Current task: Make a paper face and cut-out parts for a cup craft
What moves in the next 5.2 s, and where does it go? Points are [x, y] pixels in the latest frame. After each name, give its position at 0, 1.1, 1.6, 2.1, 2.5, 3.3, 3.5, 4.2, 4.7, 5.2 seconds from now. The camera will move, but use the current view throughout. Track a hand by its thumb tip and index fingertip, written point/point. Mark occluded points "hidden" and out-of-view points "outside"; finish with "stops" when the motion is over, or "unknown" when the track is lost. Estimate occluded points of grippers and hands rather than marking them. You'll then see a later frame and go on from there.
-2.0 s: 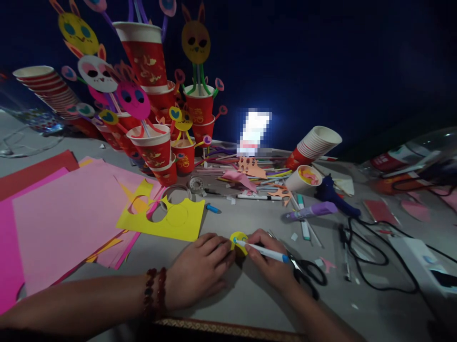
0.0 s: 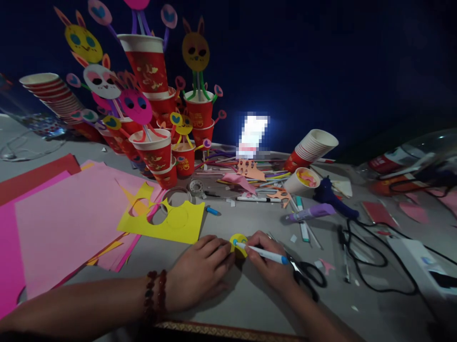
white marker with blue end: [264, 253] [265, 251] [265, 253] [265, 252] [263, 253] [274, 250] stops
right hand: [247, 246]/[250, 253] [249, 244]/[251, 251] [247, 246]/[250, 253] [248, 245]/[251, 252] [247, 247]/[250, 254] [258, 241]/[260, 250] stops

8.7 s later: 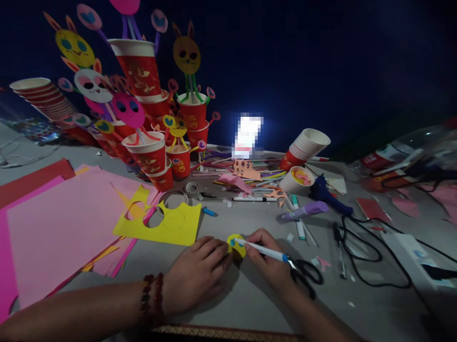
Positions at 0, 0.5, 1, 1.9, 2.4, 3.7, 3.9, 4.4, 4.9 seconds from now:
white marker with blue end: [263, 250] [259, 250] [259, 250] [261, 250] [262, 251] [260, 253] [268, 246] [277, 245] [303, 251]
right hand: [246, 242]/[249, 248] [243, 244]/[247, 252] [243, 243]/[246, 250] [246, 244]/[249, 251] [247, 245]/[250, 252] [245, 245]/[249, 252] [253, 237]/[253, 240] [264, 234]/[265, 236] [290, 240]/[290, 239]

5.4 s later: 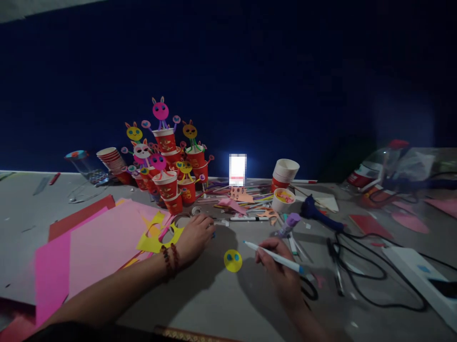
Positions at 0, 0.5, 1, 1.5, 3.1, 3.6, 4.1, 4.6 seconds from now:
white marker with blue end: [273, 256] [264, 260] [265, 266] [268, 276] [238, 223] stops
blue marker cap: [213, 236] [218, 237] [228, 253] [241, 273] [224, 225] stops
black gel pen: [336, 268] [336, 268] [336, 268] [336, 268] [376, 294] [263, 254] [259, 248] [257, 253]
left hand: [214, 234]/[215, 233] [218, 240]/[219, 239] [227, 255]/[231, 255] [241, 275]/[234, 274] [223, 288]/[230, 283] [206, 256]/[209, 261] [218, 290]/[230, 278] [223, 294]/[231, 278]
right hand: [260, 247]/[260, 251] [251, 254]/[251, 258] [249, 261]/[248, 264] [253, 272]/[253, 280] [361, 284]/[356, 271] [244, 246]/[246, 251] [237, 248]/[238, 249] [236, 250]/[239, 256]

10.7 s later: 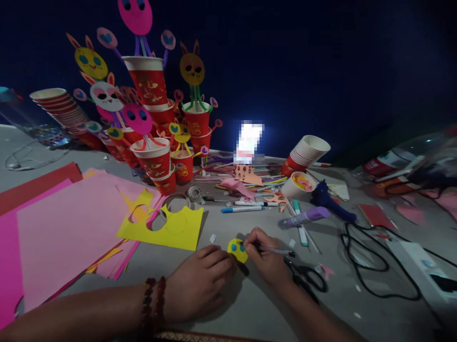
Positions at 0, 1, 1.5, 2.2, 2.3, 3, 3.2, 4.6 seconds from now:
black gel pen: [270, 250] [280, 250] [277, 251] [276, 251] [275, 251] [276, 251] [276, 251] [280, 252]
right hand: [247, 241]/[250, 249] [255, 243]/[259, 250] [254, 244]/[255, 252] [252, 244]/[255, 252] [253, 245]/[255, 252] [253, 243]/[255, 250] [253, 242]/[256, 250] [256, 243]/[258, 252]

